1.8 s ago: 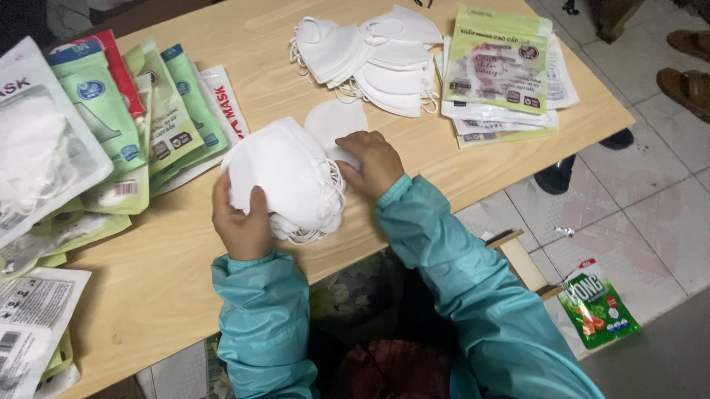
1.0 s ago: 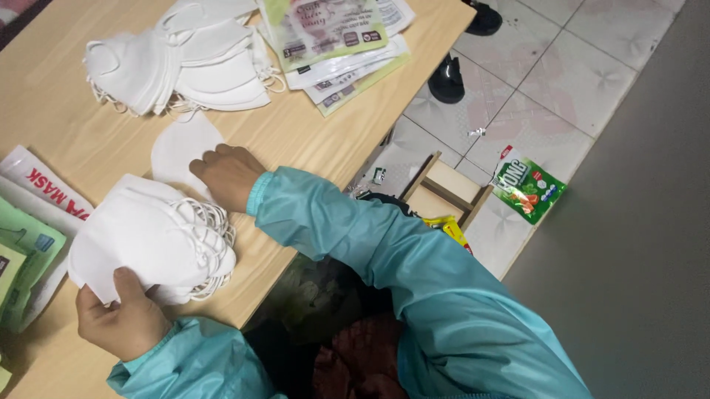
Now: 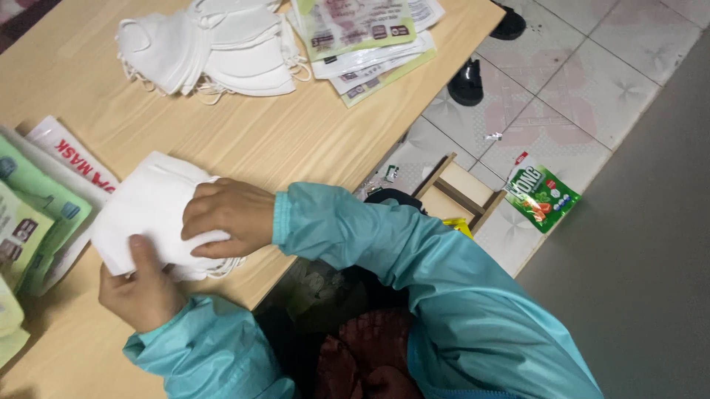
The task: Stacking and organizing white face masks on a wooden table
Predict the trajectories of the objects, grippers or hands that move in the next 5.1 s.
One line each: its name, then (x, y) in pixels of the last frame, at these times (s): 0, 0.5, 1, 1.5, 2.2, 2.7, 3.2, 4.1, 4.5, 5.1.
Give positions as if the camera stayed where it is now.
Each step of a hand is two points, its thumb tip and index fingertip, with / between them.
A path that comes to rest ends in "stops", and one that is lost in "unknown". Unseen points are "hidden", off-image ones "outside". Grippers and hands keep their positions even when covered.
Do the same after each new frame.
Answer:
large stack of white masks: (161, 222) (0, 276) (26, 274) (152, 234) (177, 236) (152, 252) stops
small pile of white masks: hidden (157, 236) (160, 164) (122, 165) (120, 153) stops
white folded face mask: hidden hidden hidden (130, 148) (150, 145) (137, 189) (187, 206) hidden hidden hidden
left hand: (137, 236)/(130, 233) (17, 322)/outside (35, 309)/(17, 296) (133, 246)/(120, 246) (159, 243)/(151, 241) (117, 239)/(78, 237) (153, 227)/(127, 209) (166, 227)/(149, 208) (149, 231)/(142, 217) (158, 229)/(135, 211)
right hand: (195, 254)/(185, 239) (195, 282)/(156, 243) (204, 188)/(169, 175) (194, 120)/(195, 115) (176, 149)/(172, 149) (161, 175)/(148, 168) (197, 150)/(179, 129) (207, 162)/(195, 148) (201, 145)/(199, 140) (211, 163)/(201, 145)

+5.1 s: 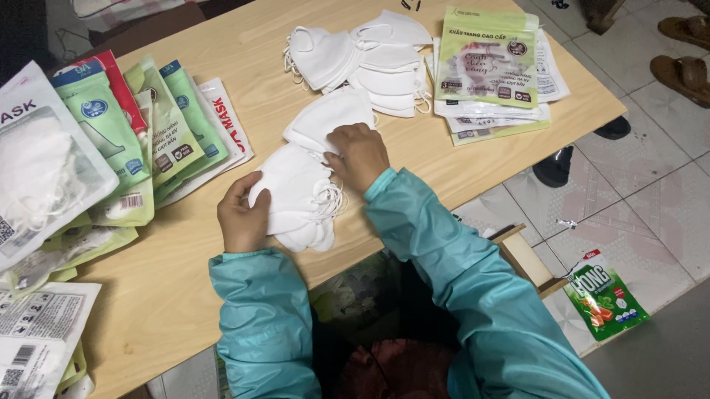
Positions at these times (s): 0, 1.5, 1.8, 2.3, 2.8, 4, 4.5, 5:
white folded face mask: (326, 120) (312, 132) (284, 182) hidden hidden hidden hidden hidden
white folded face mask: hidden hidden (309, 136) (311, 146) (315, 128) (295, 186) (297, 191) hidden
white folded face mask: hidden hidden hidden hidden hidden hidden (307, 128) (294, 178)
left hand: (266, 193)/(257, 173) (251, 173)/(267, 180) (241, 173)/(261, 183) (270, 193)/(271, 183) (270, 194)/(269, 180) (262, 182)/(261, 177) (260, 187)/(261, 186) (272, 193)/(255, 169)
right hand: (329, 156)/(327, 139) (314, 163)/(318, 167) (293, 206)/(291, 204) (314, 165)/(314, 129) (330, 150)/(324, 139) (331, 153)/(324, 145) (338, 130)/(328, 121) (330, 152)/(326, 136)

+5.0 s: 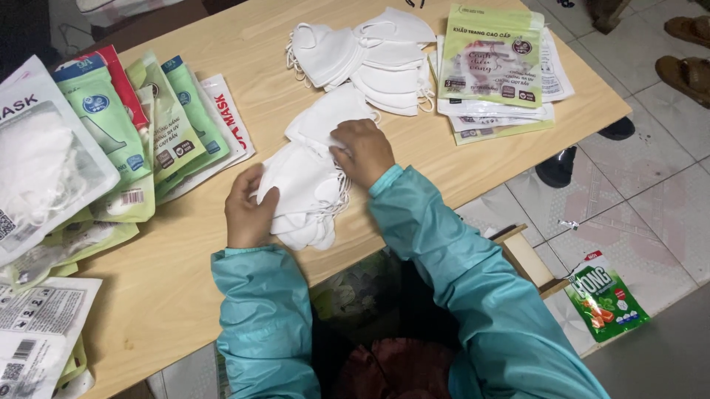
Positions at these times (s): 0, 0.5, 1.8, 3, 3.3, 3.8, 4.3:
white folded face mask: hidden (333, 107) (296, 173) hidden hidden hidden hidden
white folded face mask: hidden hidden hidden hidden (328, 118) (280, 165) (288, 174)
left hand: (275, 190)/(258, 165) (274, 192)/(273, 179) (272, 184)/(268, 181) (270, 187)/(266, 177) (265, 191)/(248, 166) (245, 180)/(267, 184) (264, 190)/(263, 187)
right hand: (334, 149)/(330, 133) (342, 130)/(342, 123) (325, 152)/(323, 146) (317, 153)/(310, 146) (327, 159)/(323, 142) (301, 187)/(296, 178) (343, 142)/(351, 117)

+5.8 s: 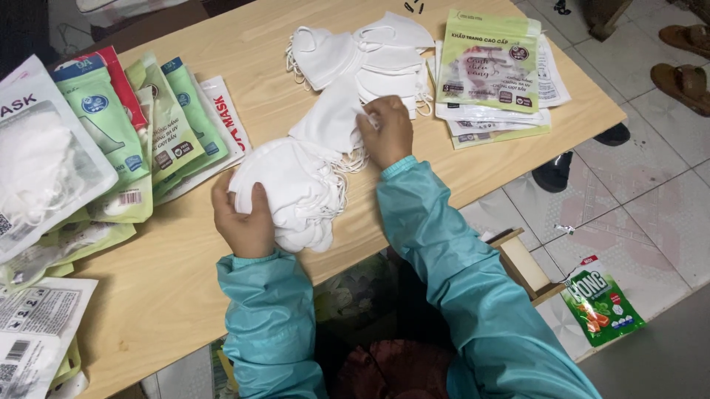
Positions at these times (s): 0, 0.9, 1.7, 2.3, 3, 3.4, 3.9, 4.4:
white folded face mask: (331, 113) (286, 163) hidden hidden hidden hidden hidden hidden
white folded face mask: hidden (329, 116) (290, 154) (281, 175) hidden hidden hidden hidden
white folded face mask: hidden hidden hidden (326, 124) (327, 123) (298, 135) (278, 178) hidden
left hand: (255, 185)/(228, 171) (260, 185)/(264, 181) (226, 180)/(265, 182) (262, 186)/(258, 187) (260, 185)/(255, 182) (243, 186)/(248, 175) (256, 188)/(252, 180) (256, 188)/(247, 178)
right hand: (360, 116)/(365, 111) (333, 130)/(337, 125) (320, 152)/(321, 140) (348, 144)/(350, 131) (350, 140)/(348, 133) (319, 148)/(314, 139) (342, 146)/(334, 132) (346, 129)/(347, 123)

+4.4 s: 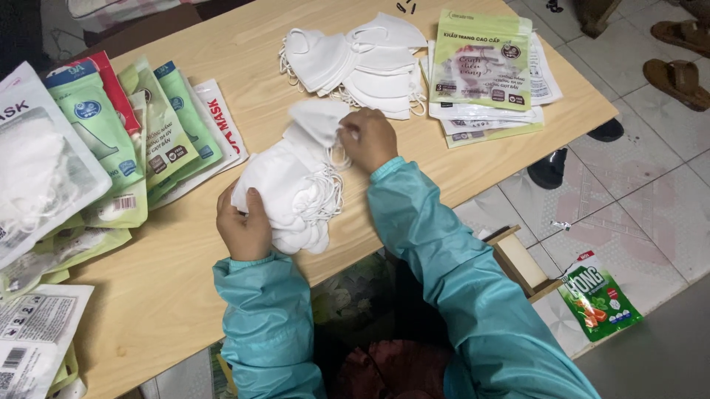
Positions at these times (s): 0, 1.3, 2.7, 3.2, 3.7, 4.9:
large stack of white masks: (286, 195) (286, 195) (286, 195) (286, 195) (286, 182) (320, 128)
white folded face mask: (319, 119) (284, 177) hidden hidden hidden hidden
white folded face mask: hidden (319, 124) (292, 136) (257, 178) (169, 204) (280, 195)
left hand: (251, 190)/(242, 181) (259, 191)/(257, 195) (308, 209)/(282, 179) (261, 195)/(250, 179) (162, 228)/(148, 210) (259, 196)/(253, 184)
right hand: (340, 130)/(340, 124) (342, 137)/(342, 135) (326, 143)/(324, 136) (296, 187)/(290, 183) (289, 235)/(267, 193) (345, 127)/(341, 122)

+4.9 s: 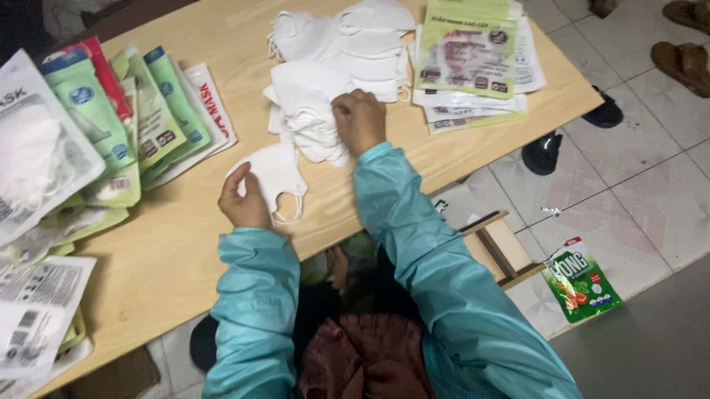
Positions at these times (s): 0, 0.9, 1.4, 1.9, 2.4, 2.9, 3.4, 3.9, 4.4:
white folded face mask: hidden (314, 125) (279, 182) (286, 183) hidden hidden hidden hidden hidden
white folded face mask: hidden hidden hidden (312, 98) (283, 179) hidden hidden hidden hidden
white folded face mask: hidden hidden hidden hidden hidden (300, 122) (289, 177) (290, 177) hidden
white folded face mask: hidden hidden hidden hidden hidden hidden (321, 95) (316, 108) (302, 180)
left hand: (252, 176)/(246, 164) (243, 184)/(235, 174) (266, 187)/(235, 168) (267, 186)/(265, 177) (267, 184)/(260, 177) (262, 180)/(264, 178) (267, 185)/(265, 182) (268, 185)/(264, 176) (270, 187)/(270, 184)
right hand: (335, 110)/(331, 105) (355, 132)/(346, 125) (305, 154)/(297, 150) (325, 119)/(325, 115) (315, 134)/(311, 122) (313, 148)/(314, 140) (334, 122)/(329, 106) (324, 135)/(321, 121) (318, 147)/(318, 135)

